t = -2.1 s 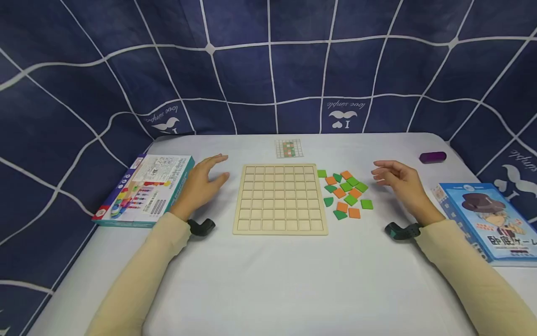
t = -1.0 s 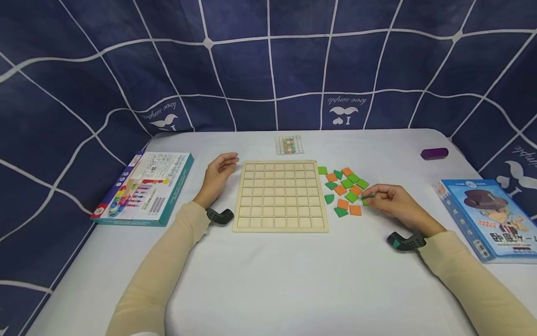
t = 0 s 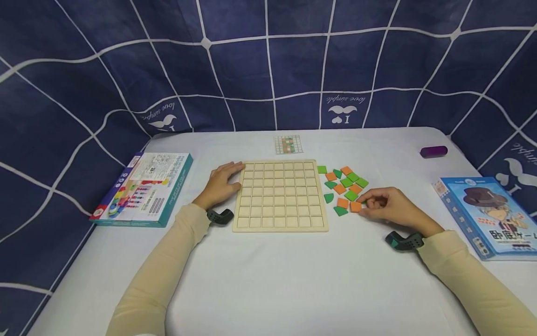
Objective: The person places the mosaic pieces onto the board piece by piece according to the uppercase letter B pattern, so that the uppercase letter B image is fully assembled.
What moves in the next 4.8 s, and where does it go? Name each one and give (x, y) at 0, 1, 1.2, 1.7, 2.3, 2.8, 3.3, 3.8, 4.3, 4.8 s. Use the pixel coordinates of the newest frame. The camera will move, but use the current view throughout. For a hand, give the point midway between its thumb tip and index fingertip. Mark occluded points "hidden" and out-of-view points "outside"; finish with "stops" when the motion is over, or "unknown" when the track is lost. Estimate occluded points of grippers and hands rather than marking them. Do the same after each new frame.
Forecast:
orange square tile: (356, 207) (339, 189) (331, 184) (312, 176) (289, 167) (274, 167) (268, 172) stops
right hand: (360, 210) (342, 191) (333, 186) (313, 177) (289, 169) (274, 168) (267, 173) (267, 175) (271, 168) (305, 150)

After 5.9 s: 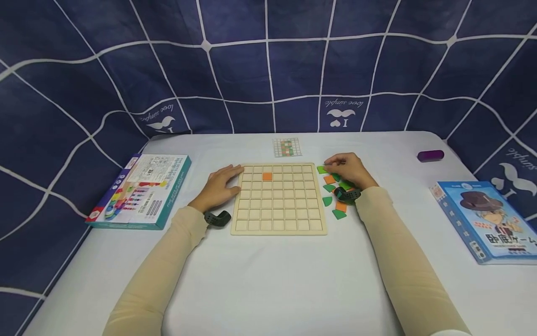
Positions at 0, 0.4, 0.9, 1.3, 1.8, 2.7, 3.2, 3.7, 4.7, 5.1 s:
light green square tile: (322, 170) (323, 169) (323, 167) (316, 163) (298, 160) (278, 167) (276, 174) stops
right hand: (324, 166) (325, 168) (325, 168) (318, 163) (300, 161) (278, 169) (277, 175) (278, 177) (294, 164) (320, 161)

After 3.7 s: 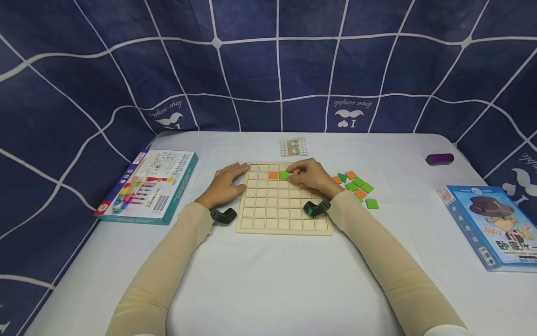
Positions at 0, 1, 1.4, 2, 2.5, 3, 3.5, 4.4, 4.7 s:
dark green cut-corner tile: (342, 177) hidden hidden (341, 176) (342, 176) (342, 174) (344, 167) (315, 160) (305, 164)
right hand: (285, 176) (301, 164) (327, 162) (340, 175) (341, 178) (341, 177) (345, 167) (317, 157) (306, 162)

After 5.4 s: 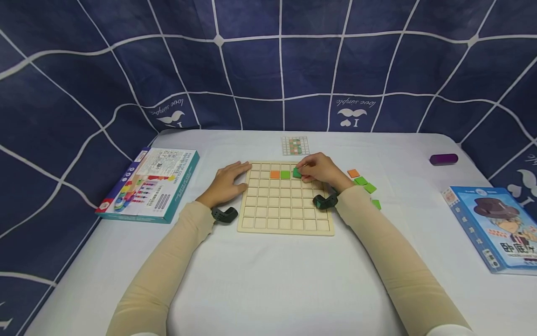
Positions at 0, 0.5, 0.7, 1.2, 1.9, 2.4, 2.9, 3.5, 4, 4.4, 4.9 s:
light green square tile: (369, 188) (369, 188) (369, 188) (369, 188) (369, 188) (369, 188) (369, 188) (369, 188) (370, 187) (370, 186) (360, 176)
right hand: (295, 170) (293, 173) (294, 173) (294, 173) (296, 174) (317, 172) (351, 171) (373, 184) (374, 189) (374, 188) (363, 178)

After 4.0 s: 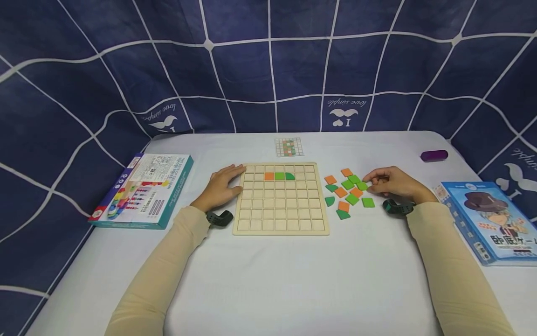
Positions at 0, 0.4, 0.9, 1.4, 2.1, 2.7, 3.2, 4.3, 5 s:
light green square tile: (362, 186) (363, 185) (352, 175) (330, 169) (300, 172) (280, 174) (270, 176) (269, 184) (269, 185)
right hand: (366, 187) (367, 187) (356, 177) (333, 171) (303, 173) (282, 174) (270, 179) (269, 185) (285, 172)

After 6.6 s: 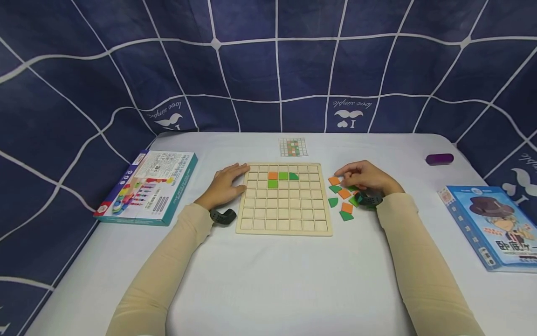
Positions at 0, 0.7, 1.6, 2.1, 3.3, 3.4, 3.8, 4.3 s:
orange square tile: (334, 181) (334, 178) (314, 169) (303, 171) (294, 184) stops
right hand: (338, 181) (337, 180) (317, 171) (305, 171) (296, 186) (295, 186) (300, 176) (331, 156)

